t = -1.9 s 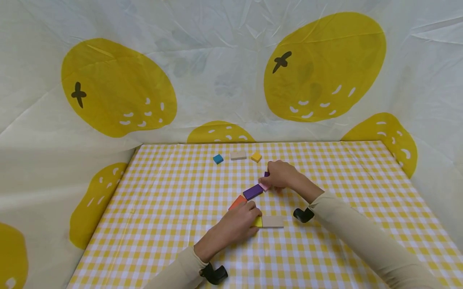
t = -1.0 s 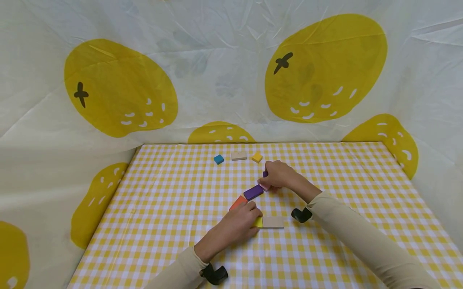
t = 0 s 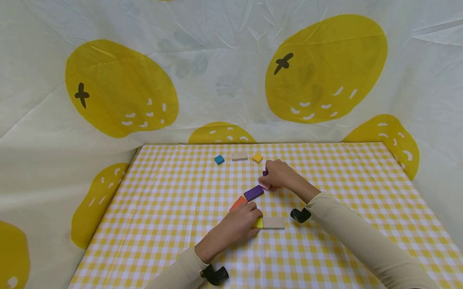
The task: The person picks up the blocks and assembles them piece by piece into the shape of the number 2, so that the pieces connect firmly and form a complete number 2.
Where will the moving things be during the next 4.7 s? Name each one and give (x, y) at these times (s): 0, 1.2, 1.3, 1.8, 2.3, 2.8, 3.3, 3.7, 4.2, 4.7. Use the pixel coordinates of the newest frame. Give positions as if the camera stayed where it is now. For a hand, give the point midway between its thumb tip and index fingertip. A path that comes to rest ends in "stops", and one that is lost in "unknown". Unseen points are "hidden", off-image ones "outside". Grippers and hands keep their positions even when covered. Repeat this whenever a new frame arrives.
right hand: (269, 180) (269, 157) (268, 156) (262, 155) (260, 158) (262, 162) (264, 165) stops

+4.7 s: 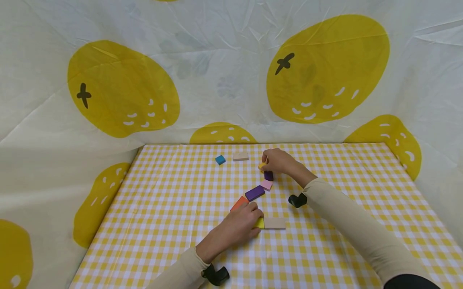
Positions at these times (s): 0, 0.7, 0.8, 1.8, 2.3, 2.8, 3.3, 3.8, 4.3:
plain wooden rectangular block: (241, 157) (241, 157) (241, 157) (241, 157) (241, 157) (242, 158) (247, 161) stops
right hand: (267, 166) (266, 167) (266, 167) (253, 152) (247, 153) (250, 159) (253, 161) (256, 163) (256, 164)

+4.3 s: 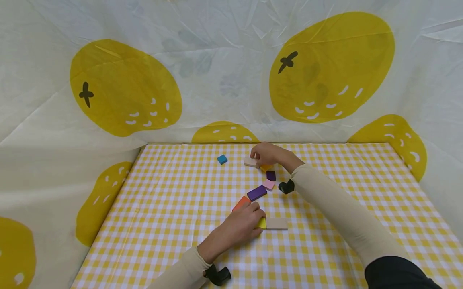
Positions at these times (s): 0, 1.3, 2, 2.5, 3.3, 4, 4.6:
right hand: (258, 163) (260, 164) (252, 157) (238, 155) (226, 159) (226, 162) (234, 164)

